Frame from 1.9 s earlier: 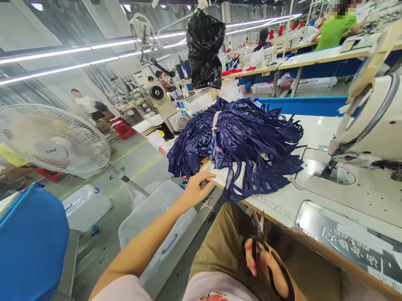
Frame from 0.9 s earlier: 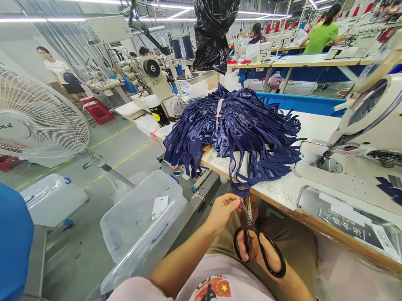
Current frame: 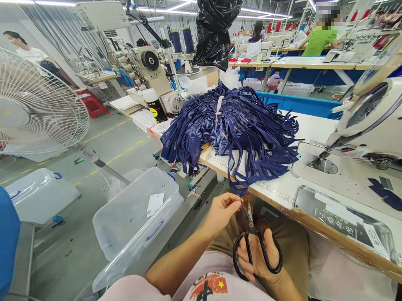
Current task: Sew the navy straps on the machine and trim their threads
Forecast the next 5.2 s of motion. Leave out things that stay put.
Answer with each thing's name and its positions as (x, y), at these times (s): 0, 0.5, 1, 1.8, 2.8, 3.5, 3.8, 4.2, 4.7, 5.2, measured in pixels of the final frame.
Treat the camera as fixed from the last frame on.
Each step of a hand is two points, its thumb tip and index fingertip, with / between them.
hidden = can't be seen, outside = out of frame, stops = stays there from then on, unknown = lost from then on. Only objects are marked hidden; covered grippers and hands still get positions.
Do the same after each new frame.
black-handled scissors: (252, 231) (250, 231) (251, 224) (255, 235) (278, 242) (270, 237) (266, 234) (258, 232) (264, 235) (255, 225)
left hand: (244, 202)/(243, 204) (240, 201)/(239, 202) (239, 201)/(239, 201) (242, 202)/(243, 203) (276, 206)/(271, 204) (271, 205)/(268, 204) (263, 202)/(261, 202) (257, 200)/(256, 203) (242, 204)/(238, 206) (236, 197)/(241, 199)
right hand: (264, 228)/(243, 251) (240, 234)/(247, 234) (244, 229)/(255, 225) (271, 233)/(248, 262) (281, 233)/(283, 274) (281, 233)/(274, 271) (276, 231)/(265, 265) (268, 231)/(249, 258) (267, 241)/(247, 242) unknown

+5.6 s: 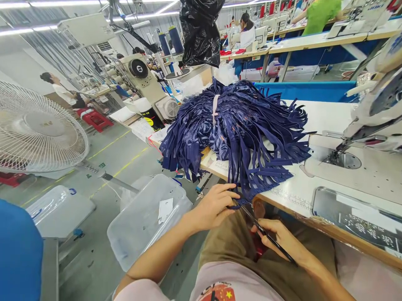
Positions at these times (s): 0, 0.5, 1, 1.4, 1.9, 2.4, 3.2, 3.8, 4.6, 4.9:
black-handled scissors: (261, 231) (256, 227) (257, 225) (256, 223) (255, 220) (254, 217) (256, 221) (257, 217) stops
tied bundle of navy straps: (230, 132) (230, 130) (230, 127) (230, 127) (230, 128) (231, 128) (231, 127) (231, 127) (230, 125) (231, 123)
left hand: (234, 210)/(237, 216) (231, 210)/(234, 197) (236, 199)/(233, 199) (231, 196)/(234, 190) (234, 193)/(242, 181) (237, 192)/(237, 190) (231, 196)/(232, 198) (236, 191)/(244, 183) (241, 184)/(237, 185) (242, 183)/(236, 184)
right hand: (258, 238)/(254, 239) (252, 234)/(248, 233) (251, 229)/(247, 231) (249, 227)/(246, 229) (247, 224)/(250, 224) (243, 218)/(250, 223) (256, 228)/(249, 233) (254, 221)/(246, 220) (258, 228)/(250, 228) (260, 222)/(246, 223)

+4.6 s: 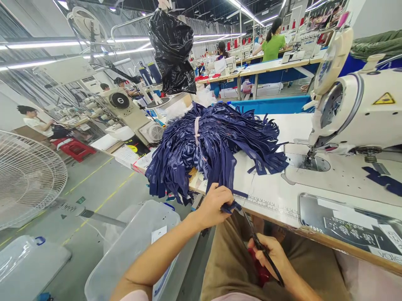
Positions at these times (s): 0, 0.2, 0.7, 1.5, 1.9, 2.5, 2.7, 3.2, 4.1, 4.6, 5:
black-handled scissors: (258, 242) (256, 240) (251, 254) (241, 278) (236, 268) (246, 274) (249, 268) (246, 262) (263, 253) (252, 237) (252, 240)
tied bundle of navy straps: (211, 149) (211, 148) (210, 148) (215, 161) (212, 160) (213, 157) (213, 156) (213, 156) (210, 155) (206, 156) (206, 155)
left hand: (231, 205)/(227, 208) (232, 205)/(226, 207) (253, 166)/(254, 166) (205, 234)/(204, 236) (213, 238)/(211, 242) (215, 231)/(219, 231) (219, 240)/(220, 241) (216, 234)/(221, 232) (239, 210)/(238, 211) (225, 210)/(223, 213) (226, 214)/(224, 219)

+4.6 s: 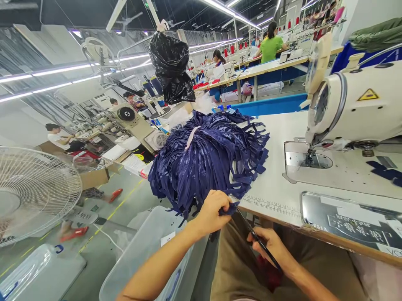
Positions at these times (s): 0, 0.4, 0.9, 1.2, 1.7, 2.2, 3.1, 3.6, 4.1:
black-handled scissors: (256, 237) (255, 241) (253, 230) (261, 247) (253, 265) (256, 252) hidden hidden (257, 265)
tied bundle of navy straps: (206, 160) (206, 159) (207, 160) (205, 160) (209, 165) (208, 165) (207, 167) (207, 172) (208, 172)
left hand: (227, 212)/(224, 214) (228, 215)/(225, 219) (233, 206)/(237, 200) (229, 218)/(229, 221) (224, 240)/(222, 241) (224, 233)/(223, 235) (244, 229)/(238, 224) (211, 268)/(208, 253) (220, 255)/(223, 239)
right hand: (251, 243)/(250, 247) (255, 250)/(249, 253) (250, 231)/(243, 236) (266, 264)/(254, 263) (253, 278)/(247, 274) (259, 259)/(252, 266) unknown

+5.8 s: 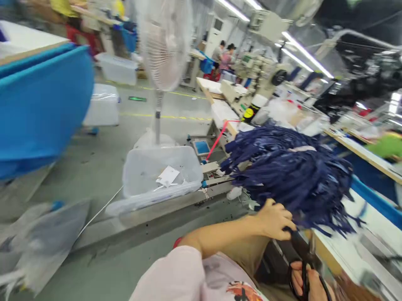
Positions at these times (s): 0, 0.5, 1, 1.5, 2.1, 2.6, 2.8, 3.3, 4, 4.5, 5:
black-handled scissors: (311, 264) (320, 279) (321, 283) (314, 282) (312, 269) (350, 274) (328, 267) (333, 259) (332, 258) (335, 250) (331, 241)
tied bundle of navy straps: (292, 174) (314, 169) (323, 171) (318, 171) (320, 171) (320, 170) (331, 171) (323, 171) (335, 172) (332, 171) (330, 170)
left hand: (291, 239)/(293, 235) (298, 236)/(299, 240) (316, 245)/(316, 249) (313, 241)/(312, 243) (318, 240)/(315, 241) (316, 237)/(314, 240) (332, 248)/(332, 241) (322, 233)/(332, 225) (333, 224)/(336, 228) (334, 217)/(337, 219) (334, 217)/(347, 218)
right hand: (310, 266)/(293, 269) (333, 292)/(295, 276) (325, 287)/(304, 278) (314, 283)/(307, 287) (310, 272)/(300, 270) (381, 290)/(329, 278) (345, 274)/(310, 265) (339, 261)/(318, 259) (342, 262)/(313, 255) (350, 257)/(314, 248) (344, 245)/(311, 237)

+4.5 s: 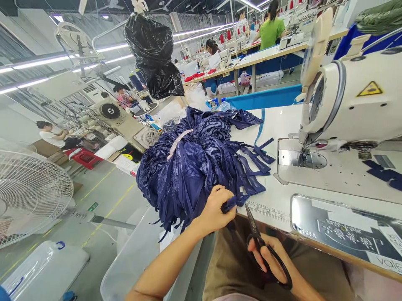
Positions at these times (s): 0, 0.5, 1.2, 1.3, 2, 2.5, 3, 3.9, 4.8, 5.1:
black-handled scissors: (258, 239) (251, 229) (245, 242) (244, 244) (237, 260) (232, 255) (235, 249) (228, 241) (242, 231) (238, 239)
tied bundle of navy straps: (197, 164) (195, 165) (181, 163) (178, 168) (165, 185) (169, 182) (176, 174) (175, 175) (179, 169) (178, 169)
left hand: (232, 205)/(234, 207) (233, 205)/(241, 192) (171, 205)/(171, 207) (169, 214)/(168, 215) (184, 236)/(194, 238) (194, 238)/(194, 237) (206, 228)/(201, 234) (205, 215)/(200, 206) (219, 211)/(214, 217) (217, 209)/(220, 208)
right hand: (261, 247)/(248, 253) (252, 234)/(242, 239) unknown

